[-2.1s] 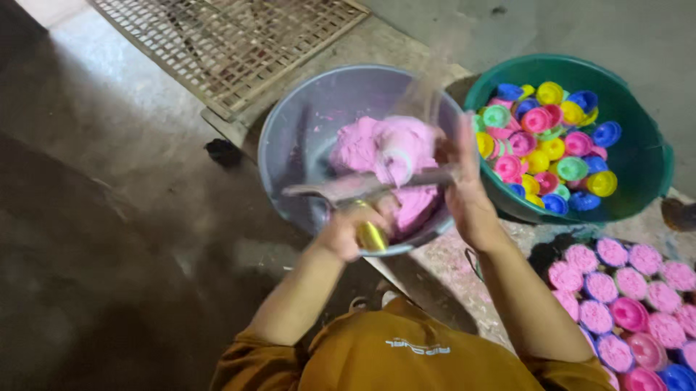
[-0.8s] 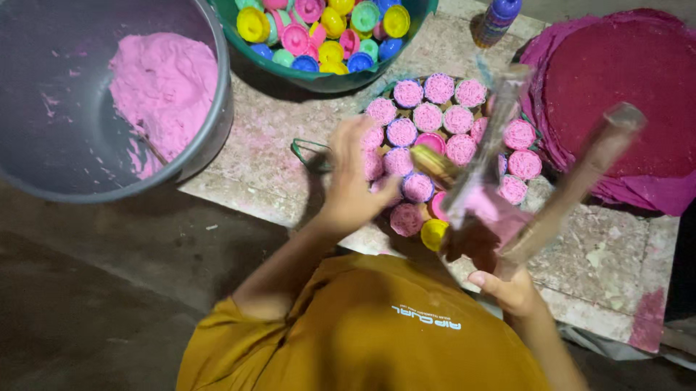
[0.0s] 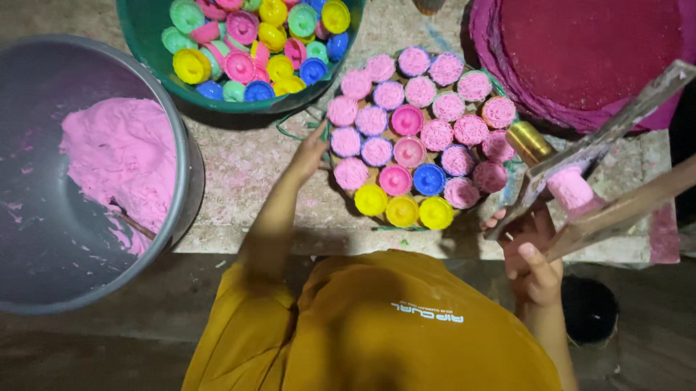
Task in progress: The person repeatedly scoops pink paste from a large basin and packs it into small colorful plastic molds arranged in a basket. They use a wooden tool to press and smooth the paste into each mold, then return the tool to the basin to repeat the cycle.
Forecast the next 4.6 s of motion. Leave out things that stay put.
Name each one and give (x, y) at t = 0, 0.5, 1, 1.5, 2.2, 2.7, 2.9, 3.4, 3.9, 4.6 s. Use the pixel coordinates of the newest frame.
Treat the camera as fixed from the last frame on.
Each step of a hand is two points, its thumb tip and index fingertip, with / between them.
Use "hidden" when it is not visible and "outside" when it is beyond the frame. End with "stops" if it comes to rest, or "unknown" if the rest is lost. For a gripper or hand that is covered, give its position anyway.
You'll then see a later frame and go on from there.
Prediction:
wooden dough press with brass nozzle: (572, 191) (552, 173) (563, 174) (424, 197) (500, 172) (422, 193) (438, 178) (416, 171) (405, 172) (415, 158)
round tray of paste-filled molds: (421, 141) (424, 139) (431, 137) (432, 128) stops
left hand: (335, 139)/(330, 113) (331, 138)/(331, 119) (338, 135)/(337, 119) (334, 113)/(354, 87) (380, 192)/(383, 186) (326, 130)/(371, 82) (348, 127)/(358, 108) (322, 111)/(338, 106) (319, 102)/(335, 105) (331, 88)/(349, 92)
right hand: (524, 250)/(526, 194) (516, 234)/(507, 187) (523, 233)/(514, 188) (493, 230)/(439, 225) (526, 234)/(481, 185) (483, 201)/(440, 221) (497, 185)/(468, 208) (459, 178)/(461, 219) (444, 186)/(443, 210) (452, 178)/(460, 209)

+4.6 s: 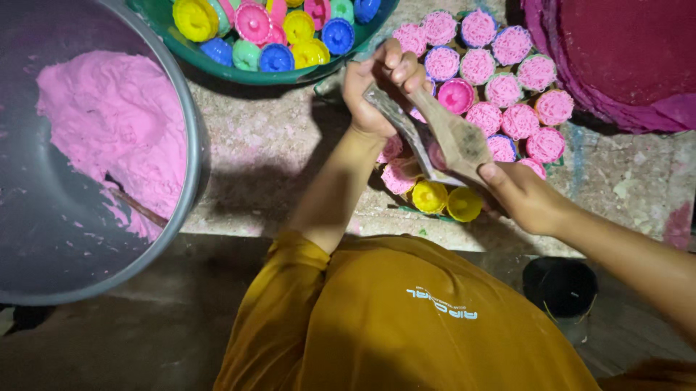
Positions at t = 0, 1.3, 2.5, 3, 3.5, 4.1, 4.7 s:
wooden dough press with brass nozzle: (449, 149) (467, 165) (471, 138) (473, 131) (483, 132) (448, 229) (287, 294)
left hand: (366, 63)/(386, 69) (388, 73)/(432, 67) (399, 55)/(410, 79) (404, 44)/(419, 69) (415, 120)/(417, 105) (440, 238)/(444, 207) (254, 305)/(269, 276)
right hand: (484, 172)/(484, 202) (512, 179)/(488, 211) (500, 155)/(500, 169) (504, 148)/(507, 167) (517, 157)/(508, 174) (479, 247)/(482, 205) (318, 295)/(317, 253)

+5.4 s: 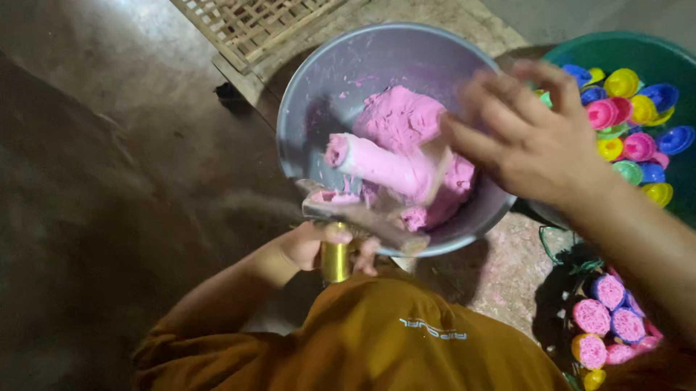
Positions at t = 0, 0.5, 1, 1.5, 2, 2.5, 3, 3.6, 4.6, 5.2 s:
wooden dough press with brass nozzle: (364, 201) (334, 176) (332, 182) (332, 177) (331, 175) (349, 139) (380, 170) (382, 163) (362, 105) (353, 102)
small wooden spatula: (405, 223) (411, 228) hidden hidden hidden (436, 187) hidden hidden (411, 163) (404, 157)
left hand: (340, 234)/(368, 227) (344, 187)/(335, 175) (349, 190)/(332, 172) (346, 185)/(323, 160) (349, 187)/(326, 157) (365, 158)/(351, 115) (393, 193)/(402, 154) (390, 180)/(394, 136) (386, 123)/(369, 96) (378, 119)/(338, 61)
right hand: (468, 150)/(456, 126) (386, 190)/(387, 186) (432, 171)/(423, 157) (419, 191)/(422, 180) (411, 211)/(398, 209) (501, 209)/(484, 200) (443, 207)/(426, 181) (447, 211)/(433, 184) (443, 201)/(428, 199) (449, 195)/(438, 170)

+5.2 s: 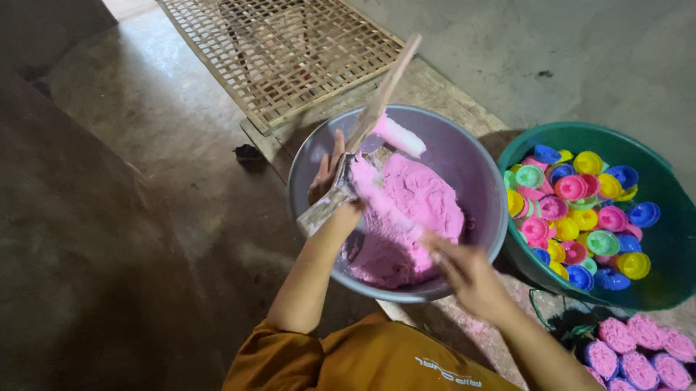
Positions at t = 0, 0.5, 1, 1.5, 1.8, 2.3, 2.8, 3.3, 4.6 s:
wooden dough press with brass nozzle: (353, 165) (325, 143) (507, 323) outside outside outside outside outside outside
small wooden spatula: (397, 215) (378, 239) (381, 252) stops
round tray of paste-filled molds: (642, 358) (642, 358) (642, 358) (642, 358) (642, 358) (642, 358) outside outside outside
left hand: (374, 181)/(344, 133) (344, 166)/(314, 140) (471, 347)/(484, 332) outside outside (519, 375)/(515, 334) (536, 354)/(546, 326) (549, 327)/(564, 307) (606, 319)/(624, 326)
right hand: (436, 251)/(426, 227) (412, 271)/(400, 245) (615, 317)/(574, 239) outside outside outside outside outside outside

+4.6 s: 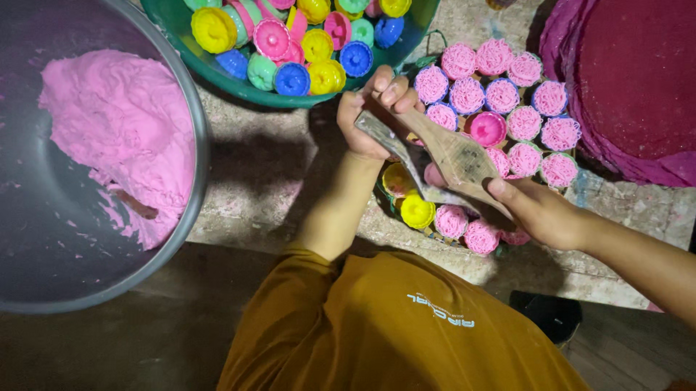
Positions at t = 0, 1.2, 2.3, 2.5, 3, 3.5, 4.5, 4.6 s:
wooden dough press with brass nozzle: (451, 168) (450, 155) (488, 160) (497, 191) (496, 177) (495, 174) (510, 154) (512, 153)
left hand: (357, 95)/(375, 89) (369, 70)/(389, 71) (401, 136)/(412, 106) (419, 77)/(458, 100) (423, 78)/(435, 106) (425, 76)/(434, 101) (455, 50)/(463, 74) (457, 47)/(469, 71)
right hand: (493, 185)/(488, 216) (489, 172)/(490, 206) (534, 192)/(494, 208) (537, 205)/(502, 232) (525, 196)/(521, 224) (521, 193)/(521, 223) (539, 176)/(535, 193) (541, 177)/(534, 196)

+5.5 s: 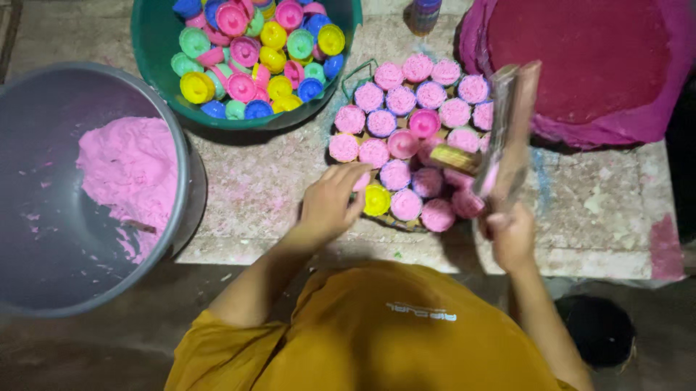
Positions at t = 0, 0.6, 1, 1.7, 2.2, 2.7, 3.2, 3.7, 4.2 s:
wooden dough press with brass nozzle: (495, 168) (355, 307) (192, 347) (36, 258) (64, 264) (63, 256) (6, 235) (93, 234) (10, 195)
small wooden spatula: (138, 226) (138, 226) (138, 226) hidden hidden hidden (41, 223) (33, 259) (16, 233)
left hand: (367, 190)/(372, 166) (332, 312)/(342, 303) (140, 339)/(159, 330) (87, 265)/(82, 259) (104, 253)/(83, 247) (104, 246)/(71, 239) (46, 234)/outside (119, 242)/(92, 217) (26, 195)/outside
right hand: (497, 215)/(484, 210) (387, 329)/(383, 273) (248, 331)/(280, 294) (87, 199)/(73, 183) (129, 181)/(120, 181) (190, 219)/(185, 215) (117, 179)/(116, 180) (126, 229)/(88, 225) (117, 229)/(84, 211)

